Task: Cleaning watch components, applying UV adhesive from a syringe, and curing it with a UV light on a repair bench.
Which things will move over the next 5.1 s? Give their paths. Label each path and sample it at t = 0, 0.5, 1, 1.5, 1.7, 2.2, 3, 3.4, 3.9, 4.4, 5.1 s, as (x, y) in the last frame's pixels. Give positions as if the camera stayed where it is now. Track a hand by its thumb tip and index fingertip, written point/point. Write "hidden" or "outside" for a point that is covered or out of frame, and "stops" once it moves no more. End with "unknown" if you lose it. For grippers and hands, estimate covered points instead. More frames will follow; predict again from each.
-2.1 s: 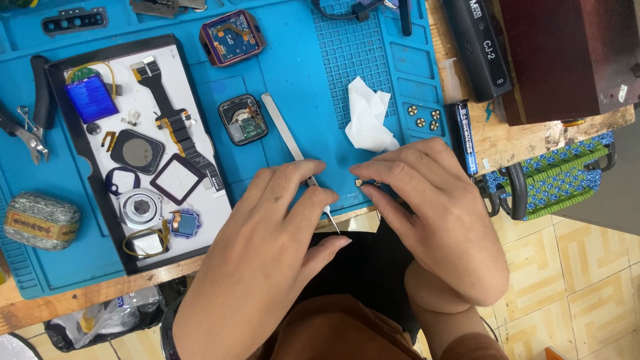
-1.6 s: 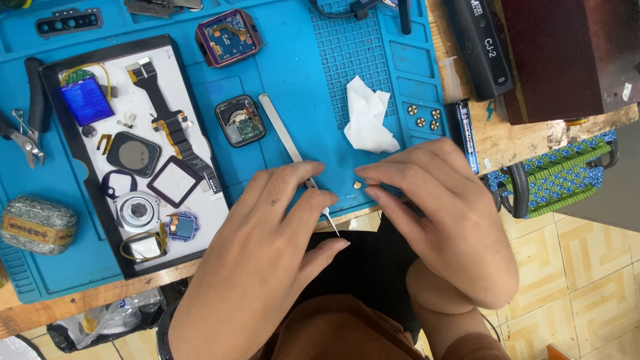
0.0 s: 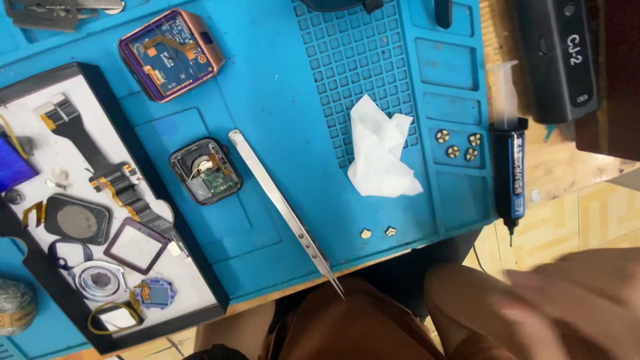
small gold watch component: (366, 234) (386, 264) (412, 302) (443, 349) (444, 354) outside outside outside outside outside outside
black adhesive syringe with blue label: (511, 165) (511, 165) (511, 165) (511, 165) (511, 165) (511, 165) (568, 166) outside outside outside outside
right hand: (514, 290)/(526, 262) (380, 284)/(389, 278) outside outside outside (598, 278)/(628, 258) (608, 266)/(606, 213) unknown

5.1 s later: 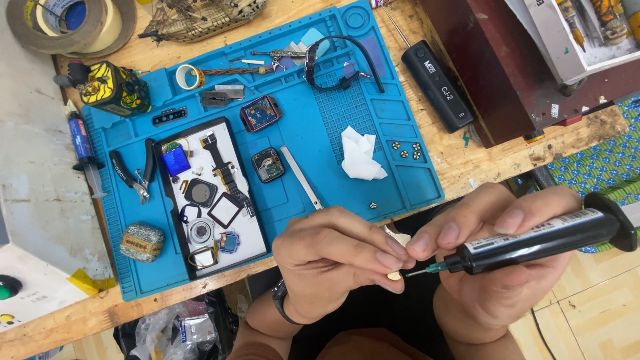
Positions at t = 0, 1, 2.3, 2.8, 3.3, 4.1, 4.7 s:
small gold watch component: (394, 275) (394, 274) (386, 268) (388, 268) (388, 266) (390, 268) (356, 207)
left hand: (401, 285)/(390, 264) (401, 286)/(389, 265) (400, 276)/(382, 259) (402, 276)/(386, 258) (399, 275)/(384, 256) (399, 277)/(386, 257) (359, 214)/(358, 211)
right hand: (515, 272)/(508, 224) (513, 270)/(505, 223) (513, 258)/(500, 214) (513, 262)/(501, 214) (517, 263)/(503, 218) (519, 260)/(506, 216) outside/(618, 196)

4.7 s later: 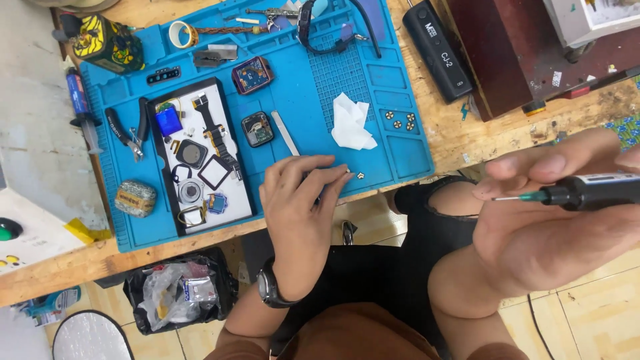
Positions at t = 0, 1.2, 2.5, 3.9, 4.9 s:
black adhesive syringe with blue label: (605, 192) (628, 157) outside (453, 145) (472, 124)
crumpled white tissue: (351, 124) (354, 122) (337, 129) (317, 107) (317, 107)
left hand: (346, 174)/(345, 171) (350, 134)/(342, 118) (328, 157)/(329, 147) (432, 253)/(419, 272) (288, 130)/(281, 113)
right hand: (636, 216)/(616, 158) (586, 147)/(594, 137) outside (429, 131)/(509, 109) (452, 113)/(560, 109)

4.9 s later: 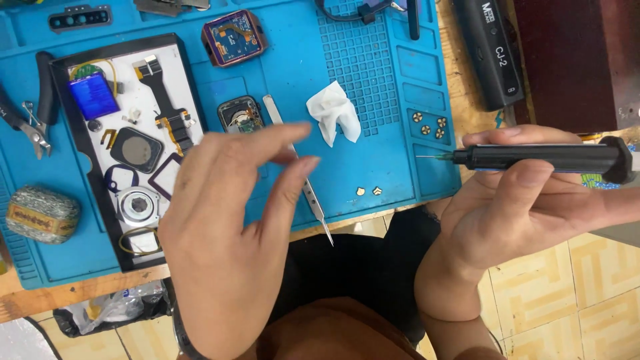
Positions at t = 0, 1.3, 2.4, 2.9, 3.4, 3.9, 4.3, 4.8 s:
black adhesive syringe with blue label: (540, 158) (519, 144) (518, 143) (522, 138) (525, 195) (263, 236) outside outside
silver tweezers: (302, 178) (302, 178) (302, 178) (302, 178) (302, 178) (302, 178) (290, 145) (351, 194)
left hand: (313, 157)/(307, 132) (311, 149)/(330, 116) (308, 148)/(329, 117) (304, 146)/(324, 117) (360, 209)/(382, 148) (307, 333)/(185, 101) outside (9, 348)/outside
right hand: (533, 148)/outside (516, 134)/outside (525, 128)/outside (530, 129)/outside (575, 212)/(587, 151) (285, 236)/(319, 186) (272, 212)/(279, 180) (317, 270)/(312, 217)

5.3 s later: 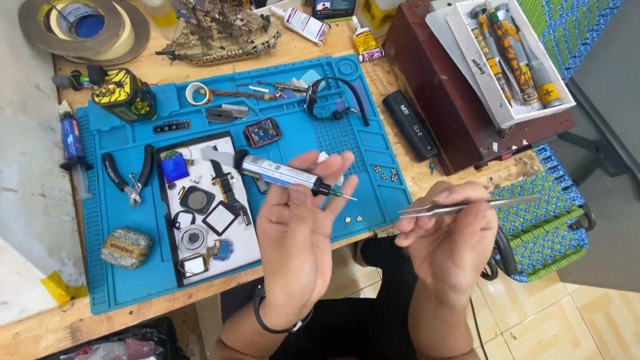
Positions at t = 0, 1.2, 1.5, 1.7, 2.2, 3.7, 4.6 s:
black adhesive syringe with blue label: (277, 172) (328, 170) stops
silver tweezers: (468, 205) (475, 218) (477, 218) (477, 217) (476, 215) stops
left hand: (298, 190)/(312, 160) (349, 188)/(367, 175) (349, 187)/(366, 175) stops

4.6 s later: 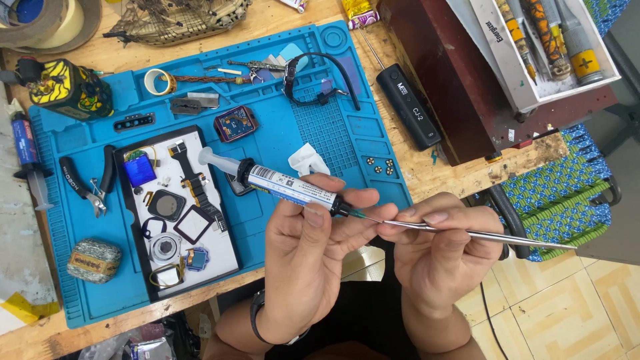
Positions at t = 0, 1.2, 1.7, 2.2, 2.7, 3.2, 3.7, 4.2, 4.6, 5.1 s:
black adhesive syringe with blue label: (287, 186) (286, 186) (285, 184) (283, 187) (284, 186) (283, 183) (351, 172) (373, 178) (367, 173) (367, 173)
silver tweezers: (478, 235) (478, 230) (478, 224) (473, 222) (473, 222) (476, 223) (637, 265) outside outside (465, 258)
left hand: (315, 208)/(337, 189) (316, 206)/(335, 188) (314, 203)/(336, 186) (314, 205)/(333, 186) (316, 206)/(334, 185) (312, 201)/(332, 180) (388, 200)/(332, 153) (425, 194)/(408, 177) (391, 201)/(378, 181) (331, 251)/(328, 231)
right hand: (458, 234)/(438, 218) (463, 231)/(438, 215) (465, 223)/(441, 211) (456, 218)/(433, 211) (448, 218)/(426, 210) (458, 223)/(435, 211) outside outside outside (458, 250)/(436, 237)

